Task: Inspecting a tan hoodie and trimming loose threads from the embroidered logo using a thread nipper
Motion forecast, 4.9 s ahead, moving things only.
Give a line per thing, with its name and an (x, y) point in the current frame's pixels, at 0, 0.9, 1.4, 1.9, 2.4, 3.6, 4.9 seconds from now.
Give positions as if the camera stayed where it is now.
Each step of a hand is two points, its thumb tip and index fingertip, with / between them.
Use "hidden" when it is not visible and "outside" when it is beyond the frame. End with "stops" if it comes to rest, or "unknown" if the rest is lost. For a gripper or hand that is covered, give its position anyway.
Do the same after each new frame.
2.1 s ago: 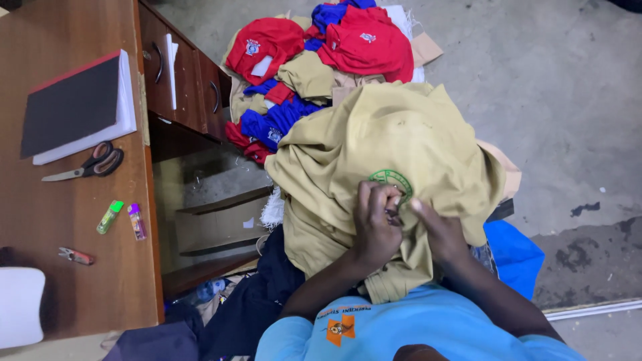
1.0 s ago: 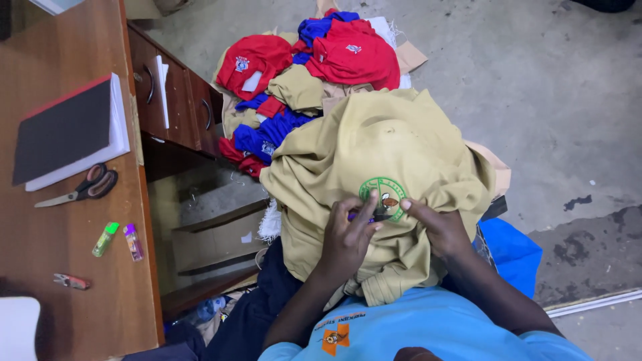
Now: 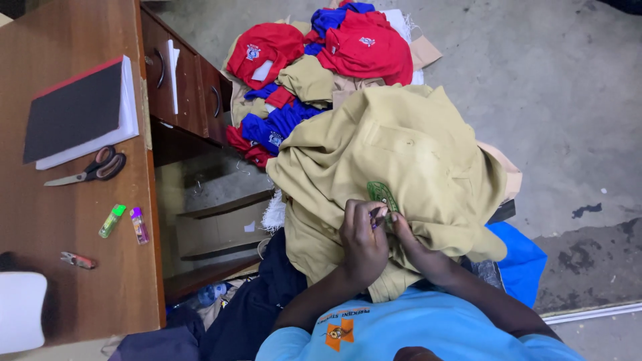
purple thread nipper: (375, 220) (366, 241) (378, 208) (389, 210) (394, 206) (390, 205) (387, 205)
left hand: (379, 206)/(384, 205) (395, 249)/(404, 246) (386, 215)/(386, 188) (388, 213)/(395, 193) (393, 211)/(398, 191) (384, 209)/(392, 195) (386, 212)/(389, 193)
right hand: (413, 226)/(398, 214) (402, 190)/(421, 178) (417, 196)/(422, 170) (411, 195)/(411, 170) (410, 201)/(411, 180) (406, 199)/(407, 175) (434, 212)/(431, 192)

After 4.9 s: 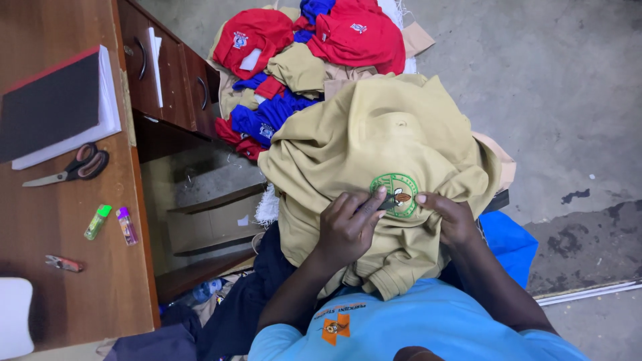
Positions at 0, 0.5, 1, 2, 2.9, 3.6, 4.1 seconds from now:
purple thread nipper: (383, 204) (383, 205) (380, 204) (383, 202) (382, 203) (384, 200) (366, 194)
left hand: (382, 210)/(385, 191) (381, 210)/(389, 195) (382, 208)/(387, 193) (380, 208)/(387, 193) (380, 208)/(387, 195) (383, 206)/(389, 192) (378, 191)/(373, 166)
right hand: (428, 207)/(426, 187) (416, 206)/(410, 190) (419, 201)/(419, 179) (412, 202)/(418, 172) (414, 203)/(420, 175) (415, 203)/(420, 177) (391, 235)/(396, 203)

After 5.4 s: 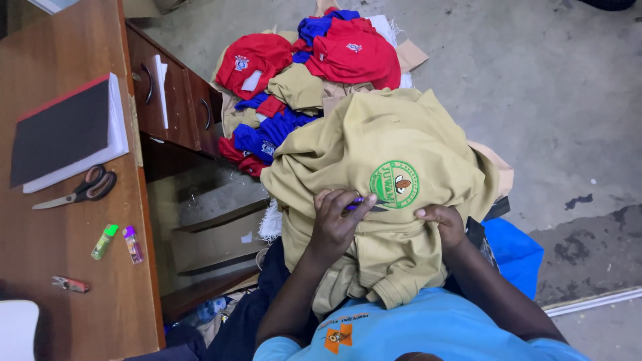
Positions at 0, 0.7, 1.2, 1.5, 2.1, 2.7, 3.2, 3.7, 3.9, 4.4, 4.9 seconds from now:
purple thread nipper: (365, 206) (369, 205) (363, 201) (369, 204) (377, 220) (382, 224) (383, 223) (384, 222) (388, 222) (390, 224) (384, 222)
left hand: (366, 213)/(376, 199) (369, 214)/(379, 203) (368, 210)/(373, 199) (372, 211)/(379, 198) (379, 227)/(373, 209) (384, 230)/(379, 213) (385, 229)/(381, 211) (383, 232)/(378, 210) (387, 233)/(383, 213) (391, 233)/(386, 213) (383, 232)/(380, 214)
right hand: (436, 218)/(426, 197) (427, 214)/(414, 188) (424, 215)/(415, 192) (417, 215)/(405, 189) (428, 220)/(420, 205) (426, 221)/(419, 205) (426, 220)/(419, 207) (425, 224)/(419, 213) (425, 224)/(419, 212) (419, 227)/(416, 213) (417, 229)/(414, 214)

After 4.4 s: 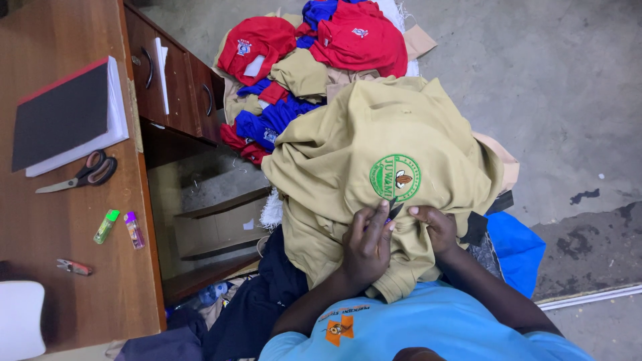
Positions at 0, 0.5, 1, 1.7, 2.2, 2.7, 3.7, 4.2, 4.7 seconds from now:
purple thread nipper: (390, 214) (384, 212) (379, 219) (383, 218) (359, 208) (383, 213) (390, 213) (390, 207) (392, 202)
left hand: (391, 223)/(387, 202) (383, 222)/(380, 203) (377, 207)/(387, 201) (381, 210)/(388, 201) (383, 200)/(377, 192) (388, 218)/(381, 199) (394, 219)/(392, 200) (391, 210)/(388, 195) (390, 207)/(389, 193)
right hand: (420, 218)/(418, 204) (418, 220)/(416, 205) (415, 222)/(414, 208) (412, 221)/(413, 211) (425, 217)/(421, 201) (419, 214)/(414, 202) (408, 216)/(408, 201) (408, 212)/(409, 194) (411, 215)/(411, 197)

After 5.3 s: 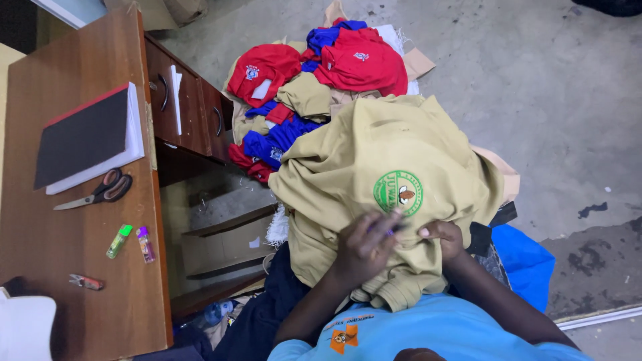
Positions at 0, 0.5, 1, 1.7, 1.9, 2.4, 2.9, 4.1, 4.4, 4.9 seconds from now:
purple thread nipper: (391, 229) (327, 218) (380, 220) (380, 221) (376, 221) (378, 220) (383, 219) (376, 219) (374, 220) (371, 269)
left hand: (401, 241)/(400, 213) (345, 209)/(335, 185) (386, 227)/(380, 205) (379, 231)/(376, 207) (378, 230)/(374, 205) (379, 230)/(375, 205) (381, 231)/(382, 209) (377, 228)/(371, 208) (375, 229)/(369, 209) (391, 272)/(403, 265)
right hand: (437, 234)/(425, 213) (436, 229)/(419, 208) (434, 226)/(412, 206) (426, 225)/(398, 200) (428, 225)/(400, 198) (428, 223)/(397, 199) (431, 219)/(404, 202) (427, 227)/(401, 206) (425, 229)/(400, 203) (419, 242)/(415, 229)

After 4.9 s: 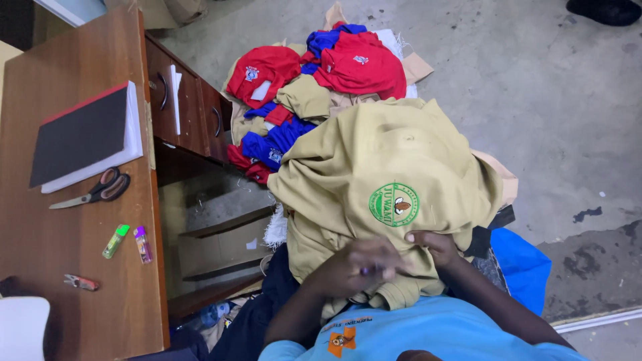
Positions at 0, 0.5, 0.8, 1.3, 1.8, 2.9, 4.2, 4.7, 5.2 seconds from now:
tan hoodie with green logo: (385, 197) (384, 195) (385, 204) (385, 198) (385, 195) (380, 199) (387, 214) (397, 210) (374, 195)
purple thread nipper: (369, 270) (356, 228) (357, 219) (357, 204) (369, 200) (344, 181) (355, 251) hidden hidden
left hand: (390, 273)/(402, 266) (356, 222)/(381, 212) (362, 207)/(368, 187) (364, 197)/(361, 175) (379, 211)/(386, 183) (345, 191)/(347, 172) (361, 224)/(360, 220) (252, 226)/(253, 224) (285, 200)/(294, 199)
right hand: (416, 243)/(412, 231) (422, 247)/(415, 226) (418, 246)/(412, 235) (412, 236)/(415, 220) (420, 206)/(425, 186) (447, 219)/(450, 194) (413, 199)/(418, 199) (408, 171)/(380, 147) (392, 192)/(394, 169)

